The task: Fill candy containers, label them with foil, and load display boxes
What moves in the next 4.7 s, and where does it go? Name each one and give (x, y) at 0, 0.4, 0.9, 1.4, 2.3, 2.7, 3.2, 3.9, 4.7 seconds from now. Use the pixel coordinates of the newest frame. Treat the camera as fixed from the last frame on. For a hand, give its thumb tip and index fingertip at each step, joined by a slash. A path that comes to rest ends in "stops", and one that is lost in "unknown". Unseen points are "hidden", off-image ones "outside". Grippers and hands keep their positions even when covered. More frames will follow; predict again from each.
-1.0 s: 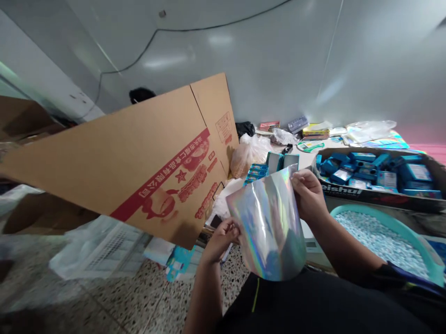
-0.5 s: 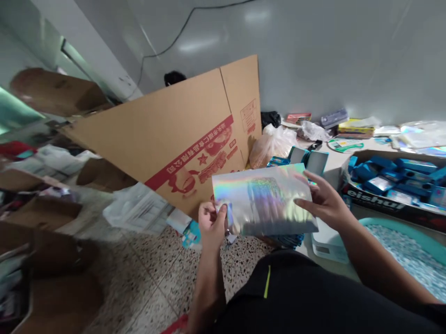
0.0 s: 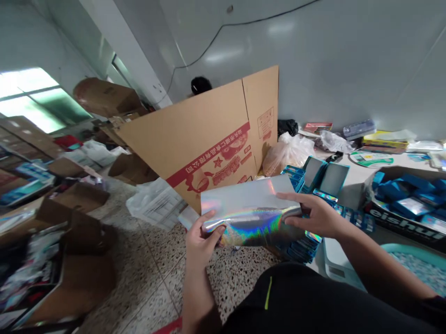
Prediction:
holographic foil label sheet: (251, 215) (237, 210) (211, 220) (226, 279) (272, 257) (269, 254) (266, 273) (271, 285) (267, 287)
left hand: (221, 226)/(213, 213) (208, 232)/(200, 221) (189, 234)/(188, 229) (237, 262)/(239, 260) (265, 248)/(262, 233) (264, 249)/(260, 236) (264, 252)/(263, 251) (268, 263)/(267, 259) (263, 264)/(264, 272)
right hand: (284, 222)/(273, 198) (268, 211)/(261, 200) (245, 217)/(238, 219) (237, 250)/(231, 248) (269, 236)/(269, 245) (267, 234)/(269, 243) (269, 252)/(260, 244) (276, 261)/(265, 260) (269, 264)/(265, 262)

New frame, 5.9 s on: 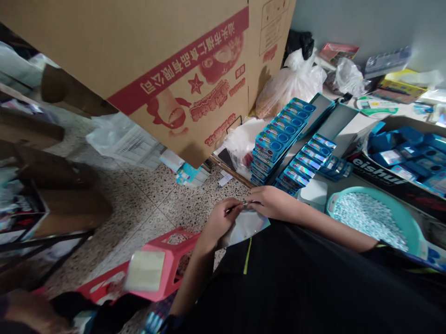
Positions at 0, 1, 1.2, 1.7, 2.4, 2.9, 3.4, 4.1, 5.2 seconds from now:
holographic foil label sheet: (245, 225) (246, 218) (245, 213) (254, 205) (248, 202) (233, 197) (255, 190) (282, 204) (292, 210)
left hand: (244, 206)/(246, 208) (241, 199)/(243, 202) (241, 198)/(243, 197) (252, 190)/(254, 187) (255, 184)/(253, 186) (246, 183)/(242, 186) (258, 180)/(263, 173) (287, 190)/(285, 189) (298, 196)/(307, 191)
right hand: (247, 205)/(249, 210) (253, 197)/(249, 196) (255, 194)/(252, 195) (260, 185)/(256, 187) (257, 182)/(252, 183) (246, 184)/(241, 187) (267, 175)/(264, 176) (292, 185)/(283, 184) (304, 194)/(299, 202)

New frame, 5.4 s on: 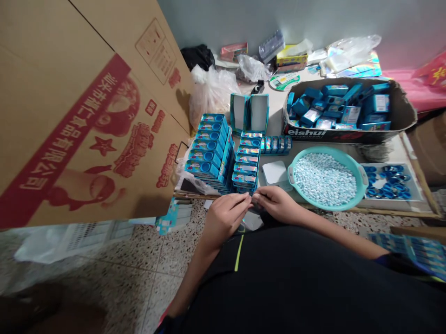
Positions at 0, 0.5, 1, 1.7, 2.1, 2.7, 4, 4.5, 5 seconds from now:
holographic foil label sheet: (251, 220) (252, 221) (249, 225) (246, 229) (246, 227) (245, 225) (344, 152) (334, 168) (329, 166)
small foil label strip: hidden hidden hidden hidden hidden hidden (256, 150) (275, 144) (264, 148)
left hand: (248, 208)/(254, 200) (249, 209)/(248, 196) (245, 207)/(245, 209) (247, 213)/(248, 218) (245, 211)/(249, 212) (241, 213)/(249, 202) (252, 145)/(237, 145) (272, 142)/(253, 131) (277, 161)/(259, 133)
right hand: (253, 196)/(258, 207) (250, 196)/(257, 207) (248, 203)/(247, 206) (250, 206)/(249, 212) (252, 206)/(251, 214) (246, 203)/(248, 210) (380, 181)/(372, 184) (355, 178)/(360, 168) (271, 154)/(264, 152)

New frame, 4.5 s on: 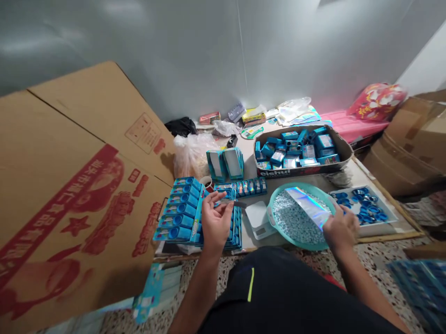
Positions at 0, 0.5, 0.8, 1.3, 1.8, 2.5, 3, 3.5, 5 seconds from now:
holographic foil label sheet: (310, 207) (301, 214) stops
small foil label strip: (237, 203) (229, 209) (223, 209) (222, 202) (228, 194) (227, 193) (228, 195) (227, 196) hidden
left hand: (233, 203)/(218, 195) (242, 219)/(224, 195) (234, 218)/(221, 194) (235, 209)/(223, 191) (228, 196)/(229, 197) (223, 192)/(220, 185) (223, 194)/(218, 186) (223, 195)/(216, 185) (230, 200)/(231, 188)
right hand: (329, 216)/(331, 205) (235, 214)/(229, 212) (223, 211)/(223, 206) (222, 198)/(226, 201) (228, 186)/(230, 189) (233, 188)/(237, 196) (233, 191)/(236, 199) (233, 194)/(238, 202) (232, 201)/(230, 194)

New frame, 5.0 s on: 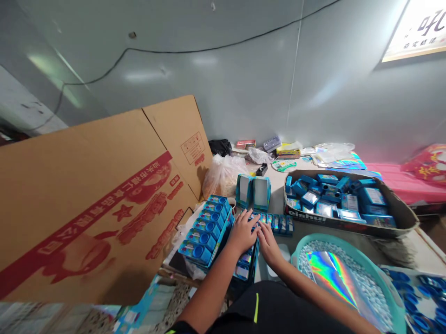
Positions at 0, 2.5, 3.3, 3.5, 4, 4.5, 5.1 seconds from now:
holographic foil label sheet: (338, 281) (338, 281) (343, 277) (342, 275) (351, 270) (340, 285) (325, 276)
blue display box of candy containers: (247, 250) (274, 208) (280, 211) stops
right hand: (258, 231)/(256, 222) (302, 210)/(303, 208) (361, 319)/(386, 300) (365, 326)/(381, 307) (388, 320)/(378, 301) (432, 333)/(409, 307) (325, 263)/(315, 259)

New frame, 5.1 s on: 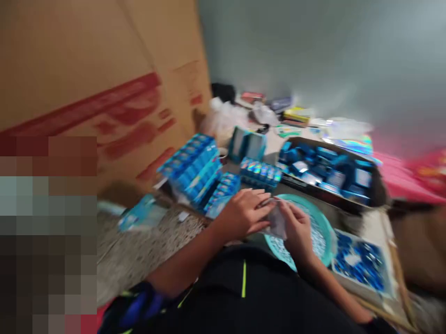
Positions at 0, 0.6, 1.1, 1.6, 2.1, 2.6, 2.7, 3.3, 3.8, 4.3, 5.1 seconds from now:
holographic foil label sheet: (276, 219) (293, 228) (301, 232) (294, 234) (297, 230) stops
small foil label strip: hidden (205, 213) (206, 202) (216, 206) (207, 208) (201, 202) (199, 201) (218, 192) (226, 199) (228, 196) (239, 188)
left hand: (270, 226)/(275, 208) (207, 214)/(200, 216) (209, 203)/(203, 201) (213, 205)/(203, 197) (204, 204)/(199, 203) (203, 199)/(199, 201) (202, 198)/(198, 200) (213, 187)/(220, 183) (226, 201)/(227, 203) (223, 198)/(223, 205) (233, 187)/(233, 194)

